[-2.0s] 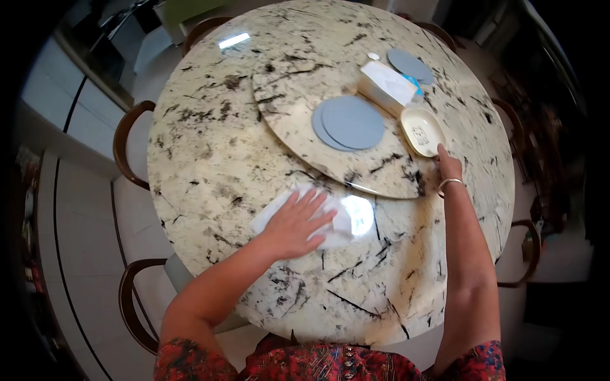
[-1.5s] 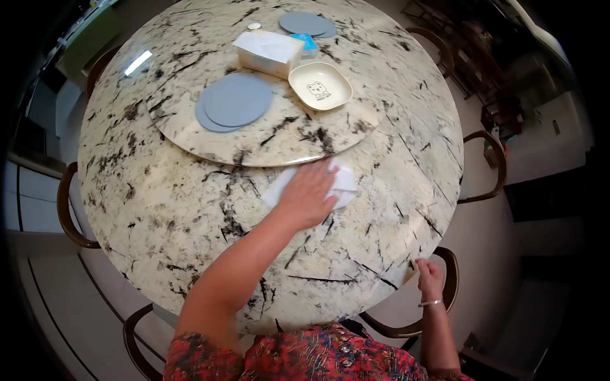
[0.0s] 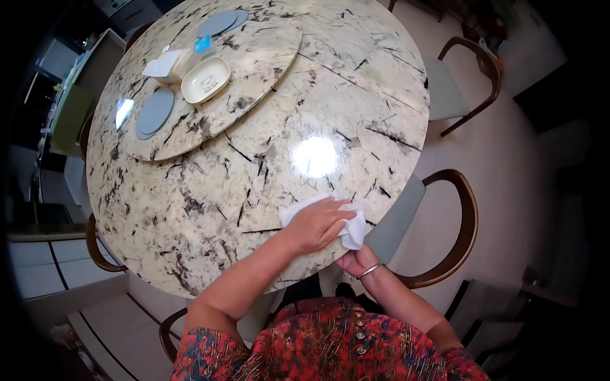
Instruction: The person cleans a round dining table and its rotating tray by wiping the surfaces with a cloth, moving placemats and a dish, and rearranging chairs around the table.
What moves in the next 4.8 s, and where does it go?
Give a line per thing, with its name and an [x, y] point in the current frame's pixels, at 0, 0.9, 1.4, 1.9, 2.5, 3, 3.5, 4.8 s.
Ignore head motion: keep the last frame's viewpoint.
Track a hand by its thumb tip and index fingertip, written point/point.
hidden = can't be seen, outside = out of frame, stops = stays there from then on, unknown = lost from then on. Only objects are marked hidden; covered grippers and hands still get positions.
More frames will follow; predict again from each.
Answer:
white cleaning cloth: [326, 219] [347, 238] [151, 260] [342, 218] [207, 259] [388, 139] [245, 168] [400, 136]
left hand: [337, 218]/[347, 208] [359, 245]/[370, 231] [154, 259]/[149, 252] [356, 223]/[360, 199] [223, 259]/[204, 244] [404, 149]/[399, 125] [257, 173]/[238, 161] [414, 129]/[392, 118]
right hand: [349, 230]/[332, 227] [358, 229]/[344, 226] [349, 245]/[339, 249] [369, 259]/[360, 264] [391, 269]/[380, 273] [405, 270]/[394, 271] [451, 284]/[443, 285] [521, 175]/[520, 176]

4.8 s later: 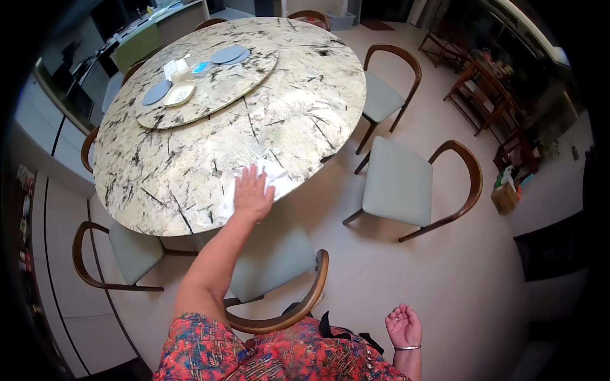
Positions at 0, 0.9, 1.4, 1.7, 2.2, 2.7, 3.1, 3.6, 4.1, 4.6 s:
white cleaning cloth: [254, 187] [216, 194] [275, 96] [245, 107] [277, 86] [283, 94] [290, 98] [279, 98] [291, 63] [270, 52]
left hand: [269, 187]/[258, 171] [224, 183]/[207, 184] [284, 91]/[275, 84] [253, 100]/[247, 103] [287, 84]/[278, 79] [293, 94]/[287, 90] [300, 97]/[297, 92] [292, 95]/[279, 94] [300, 62]/[292, 58] [272, 48]/[269, 49]
right hand: [410, 308]/[404, 308] [444, 203]/[440, 205] [398, 130]/[393, 131] [387, 119]/[382, 121] [361, 131]/[355, 134] [354, 135]/[345, 141] [352, 134]/[344, 139] [353, 130]/[344, 134] [346, 117]/[336, 122] [365, 121]/[357, 125]

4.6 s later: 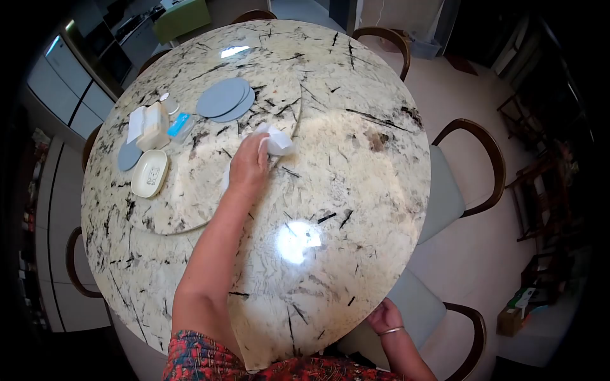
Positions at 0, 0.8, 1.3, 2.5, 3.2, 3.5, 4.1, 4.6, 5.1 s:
white cleaning cloth: [262, 150] [251, 87] [314, 145] [344, 166] [369, 293] [312, 162] [321, 263] [360, 300] [267, 332]
left hand: [265, 146]/[265, 138] [246, 84]/[249, 83] [320, 147]/[309, 132] [337, 175]/[342, 160] [359, 290]/[374, 284] [313, 170]/[316, 157] [307, 269]/[317, 257] [348, 308]/[358, 307] [260, 319]/[273, 303]
right hand: [381, 295]/[370, 292] [384, 309]/[378, 306] [373, 295]/[362, 292] [361, 271]/[347, 268] [369, 284]/[356, 278] [362, 292]/[348, 288] [355, 302]/[340, 299] [356, 306]/[343, 303] [350, 329]/[340, 333]

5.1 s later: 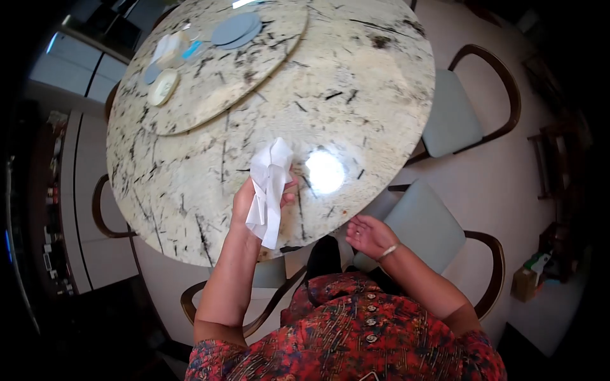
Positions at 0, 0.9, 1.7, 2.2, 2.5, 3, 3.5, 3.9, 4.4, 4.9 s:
white cleaning cloth: [269, 190] [260, 152] [249, 204] [313, 206] [335, 218] [204, 227] [290, 173] [191, 165] [191, 168] [202, 156]
left hand: [262, 170]/[277, 159] [209, 158]/[216, 147] [264, 196]/[244, 176] [326, 215]/[323, 191] [307, 216]/[316, 210] [213, 219]/[199, 206] [302, 177]/[295, 148] [193, 156]/[181, 151] [198, 162]/[185, 146] [209, 139]/[194, 131]
right hand: [361, 216]/[351, 220] [308, 143]/[306, 135] [369, 235]/[365, 231] [364, 213]/[352, 214] [360, 206]/[349, 209] [382, 228]/[374, 232] [381, 219]/[375, 223] [393, 219]/[388, 221] [380, 215]/[374, 219] [375, 213]/[366, 213]

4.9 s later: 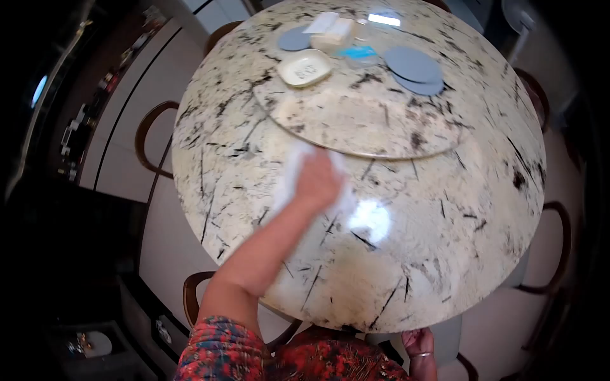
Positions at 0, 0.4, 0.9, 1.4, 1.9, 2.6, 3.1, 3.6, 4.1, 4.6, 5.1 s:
white cleaning cloth: [313, 181] [238, 140] [298, 257] [505, 208] [502, 213] stops
wooden chair with grey seat: [443, 348] [443, 348] [443, 348] [443, 348] [425, 353] [423, 347] [398, 321] [411, 340] [417, 351] [419, 335] [432, 334]
left hand: [337, 173]/[324, 151] [246, 139]/[241, 125] [318, 269]/[311, 240] [516, 218]/[520, 199] [383, 359]/[383, 352] [383, 330]/[371, 317] [352, 280]/[350, 269] outside outside outside [478, 346]/[474, 338]
right hand: [424, 321]/[416, 317] [426, 311]/[414, 307] [424, 332]/[419, 334] outside outside outside outside outside outside [517, 366]/[511, 374] [559, 303]/[555, 314]

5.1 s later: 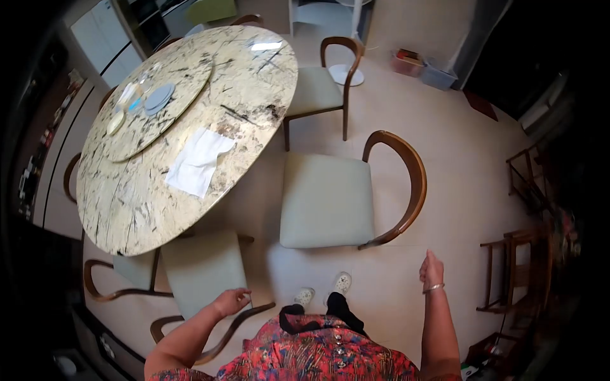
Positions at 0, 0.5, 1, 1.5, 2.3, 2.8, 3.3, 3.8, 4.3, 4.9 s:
white cleaning cloth: [198, 161] [198, 161] [198, 161] [198, 161] [141, 212] [154, 183] [157, 191] [139, 190] [220, 105] [163, 158]
wooden chair with grey seat: [332, 198] [330, 195] [328, 197] [308, 177] stops
left hand: [248, 301]/[248, 293] [291, 227]/[277, 226] [279, 211]/[272, 213] [276, 203]/[277, 196] [148, 198]/[139, 193] [164, 170]/[157, 165] [163, 179]/[161, 174] [144, 174]/[134, 175] [225, 95]/[223, 92] [169, 143]/[159, 140]
right hand: [429, 247]/[429, 264] [416, 184]/[424, 198] [409, 185]/[416, 197] [357, 173]/[363, 188] stops

